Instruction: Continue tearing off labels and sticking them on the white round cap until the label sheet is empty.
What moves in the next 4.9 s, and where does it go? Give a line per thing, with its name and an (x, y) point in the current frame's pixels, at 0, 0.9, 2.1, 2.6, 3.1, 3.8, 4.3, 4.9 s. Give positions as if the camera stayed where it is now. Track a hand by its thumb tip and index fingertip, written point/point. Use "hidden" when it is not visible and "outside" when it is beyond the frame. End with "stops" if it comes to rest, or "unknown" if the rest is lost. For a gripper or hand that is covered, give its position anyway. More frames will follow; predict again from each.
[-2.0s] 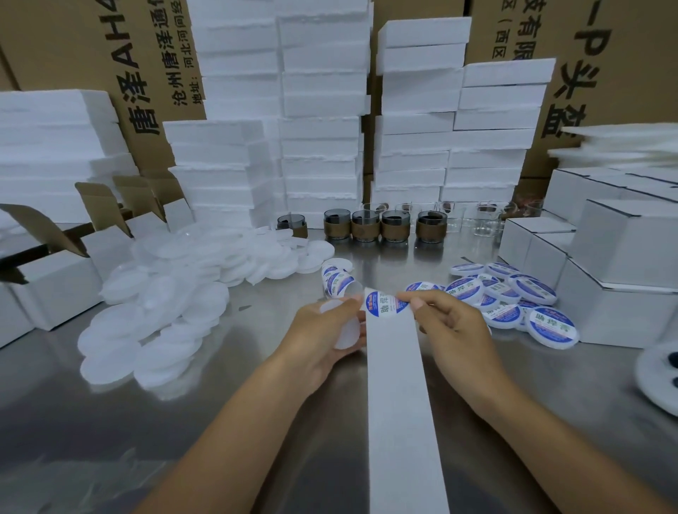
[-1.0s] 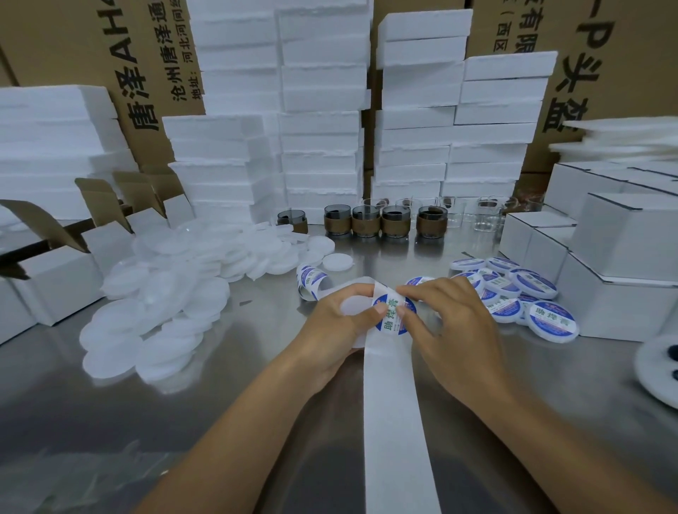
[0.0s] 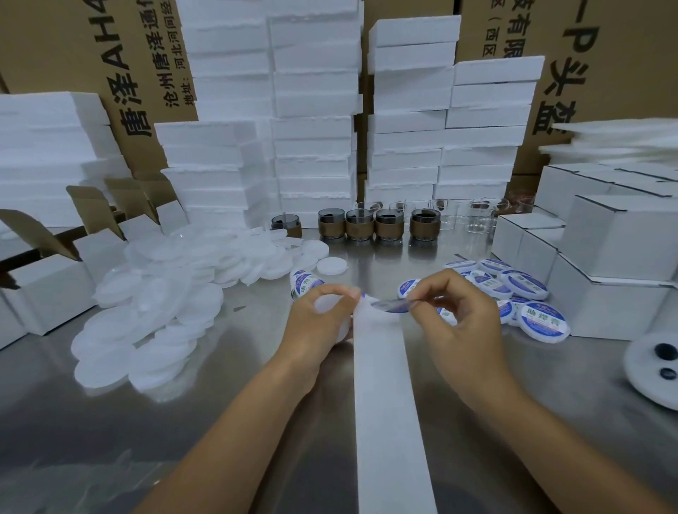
white round cap: (333, 317) (364, 317) (374, 318) (378, 319) (381, 320) (390, 328) (388, 319) (391, 301)
round blue and white label: (393, 305) (371, 303) (375, 317) (378, 319) (381, 320) (391, 331) (388, 319) (392, 300)
left hand: (357, 291)/(360, 292) (335, 265)/(390, 284) (359, 270)/(399, 287) (393, 305)/(405, 289) (391, 297)/(406, 289) (396, 305)/(416, 297) (393, 294)/(411, 286) (383, 287)/(398, 288)
right hand: (406, 299)/(406, 303) (389, 298)/(386, 298) (381, 309)/(391, 309) (385, 309)/(395, 310) (390, 302)/(397, 314) (400, 300)/(411, 303) (392, 292)/(401, 315) (387, 301)/(392, 298)

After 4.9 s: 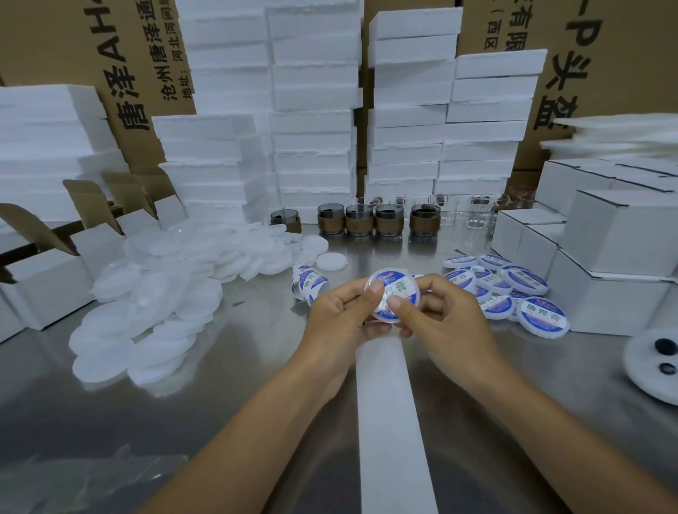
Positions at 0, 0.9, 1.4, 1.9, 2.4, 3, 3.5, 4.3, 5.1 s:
white round cap: (392, 295) (397, 290) (390, 285) (477, 296) (500, 366) stops
white round cap: hidden hidden hidden hidden hidden hidden (349, 295) (345, 302) (309, 299)
round blue and white label: (392, 295) (397, 290) (391, 283) (477, 293) (500, 362) stops
round blue and white label: hidden hidden hidden (348, 314) (348, 314) (348, 314) hidden hidden (368, 302)
left hand: (383, 282)/(398, 283) (391, 287)/(395, 281) (376, 287)/(379, 277) (321, 286)/(327, 274) (229, 299)/(233, 280) (231, 312)/(251, 285) (327, 283)/(335, 253) (353, 284)/(368, 265) (315, 263)/(327, 263)
right hand: (387, 296)/(392, 293) (415, 276)/(412, 284) (401, 287)/(412, 269) (482, 284)/(504, 277) (478, 284)/(476, 280) (440, 298)/(438, 295) (369, 325)/(368, 282) (377, 299)/(379, 302) (375, 321)/(375, 296)

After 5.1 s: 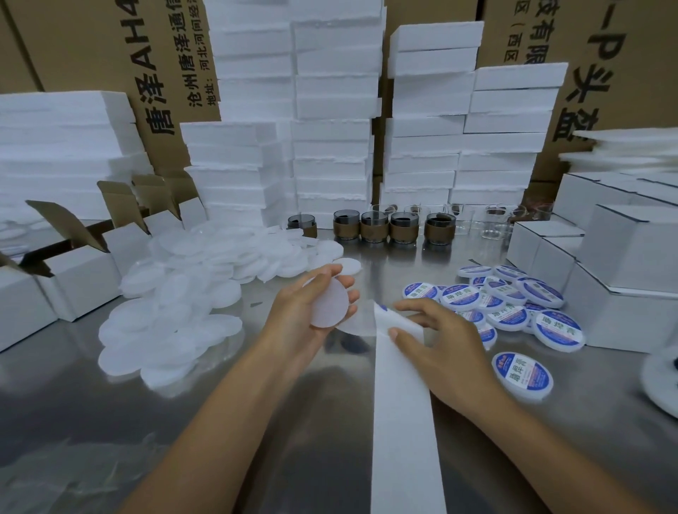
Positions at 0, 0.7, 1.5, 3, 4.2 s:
long white label backing strip: (402, 382) (389, 386) (391, 389) (389, 399) (389, 399)
white round cap: (326, 302) (337, 330) (353, 332) (323, 298) (379, 322)
round blue and white label: (382, 307) (364, 314) (390, 330) (418, 290) (379, 321)
left hand: (333, 268)/(345, 268) (361, 304)/(368, 312) (378, 312)/(394, 313) (321, 251)/(335, 266) (408, 313)/(408, 294)
right hand: (390, 327)/(391, 302) (368, 337)/(369, 315) (395, 317)/(392, 298) (430, 289)/(430, 290) (390, 312)/(392, 312)

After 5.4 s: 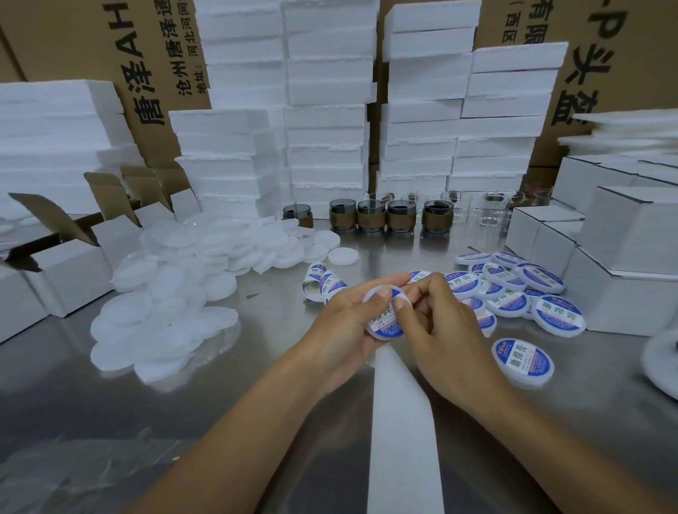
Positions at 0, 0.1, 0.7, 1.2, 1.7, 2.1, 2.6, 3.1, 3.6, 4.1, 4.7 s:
white round cap: (387, 313) (385, 311) (390, 314) (399, 295) (400, 305) (401, 293) (397, 288) (446, 267) (503, 296) hidden hidden
round blue and white label: (387, 313) (385, 311) (390, 314) (399, 295) (400, 304) (401, 293) (397, 288) (445, 266) (503, 294) hidden hidden
left hand: (390, 291)/(413, 279) (387, 287)/(409, 276) (395, 288)/(407, 289) (397, 301)/(401, 293) (413, 319)/(410, 297) (391, 293)/(397, 292) (385, 286)/(391, 284) (365, 277)/(368, 267) (340, 275)/(343, 268) (285, 283)/(293, 278) (238, 299)/(248, 289)
right hand: (394, 293)/(405, 305) (396, 296)/(418, 305) (402, 288)/(395, 302) (409, 284)/(409, 289) (410, 282)/(410, 287) (394, 293)/(402, 280) (406, 285)/(408, 276) (463, 260)/(458, 263) (513, 276)/(530, 270) (480, 289)/(482, 262) (461, 291)/(454, 273)

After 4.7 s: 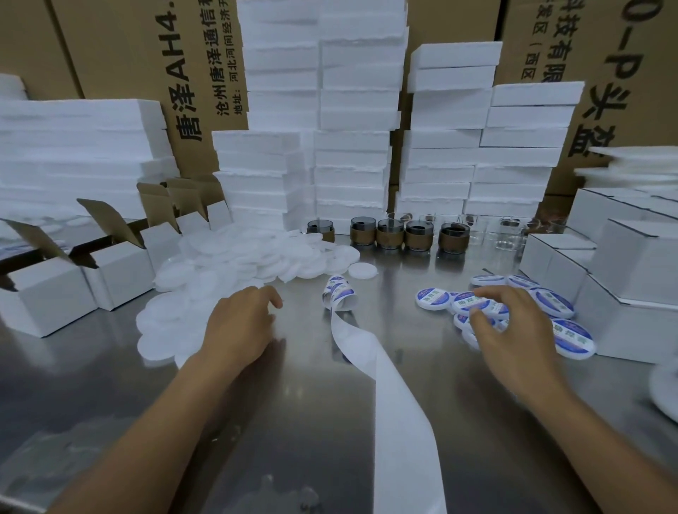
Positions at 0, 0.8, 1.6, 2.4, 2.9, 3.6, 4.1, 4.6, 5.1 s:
long white label backing strip: (396, 399) (396, 399) (392, 384) (372, 370) (382, 373) (395, 377) (388, 385) stops
white round cap: hidden (362, 295) (306, 280) (352, 300) (357, 310) (364, 323) (362, 329) (366, 328) (360, 320)
round blue and white label: hidden hidden (356, 323) (384, 298) (388, 306) (394, 315) (395, 325) (400, 326) (402, 322)
left hand: (268, 304)/(277, 295) (359, 270)/(374, 270) (306, 258)/(311, 247) (381, 286)/(384, 296) unknown
right hand: (475, 309)/(469, 291) (369, 284)/(370, 276) (360, 299)/(368, 322) (359, 361)/(347, 347) unknown

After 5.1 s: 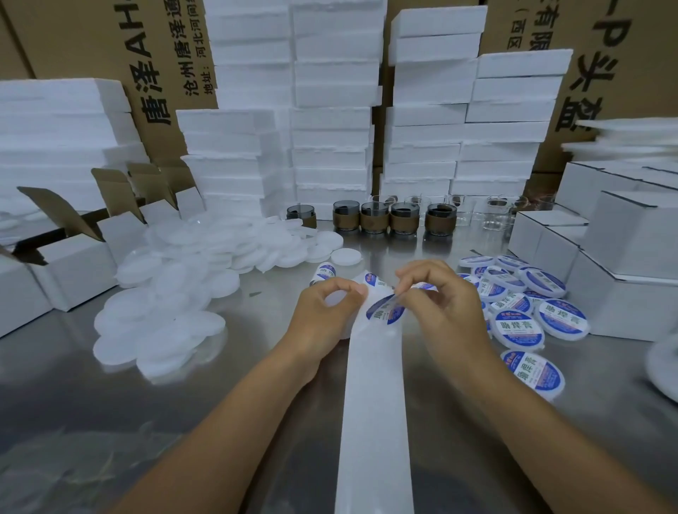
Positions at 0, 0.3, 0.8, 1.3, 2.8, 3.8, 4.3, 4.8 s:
white round cap: (341, 309) (315, 285) (309, 277) (366, 296) (379, 301) (376, 299) (375, 292) (389, 283)
round blue and white label: (386, 309) (402, 274) (387, 272) (369, 295) (379, 301) (376, 298) (375, 292) (388, 282)
left hand: (366, 280)/(368, 291) (334, 258)/(346, 268) (288, 239)/(315, 248) (331, 243)/(382, 263) (384, 288)/(394, 266) (378, 276)/(396, 263) (372, 267)/(391, 260) (404, 298)/(396, 274)
right hand: (396, 290)/(394, 296) (414, 271)/(411, 273) (398, 271)/(407, 267) (367, 287)/(376, 279) (380, 285)/(389, 286) (384, 276)/(378, 298) (375, 283)/(370, 297) (401, 265)/(395, 284)

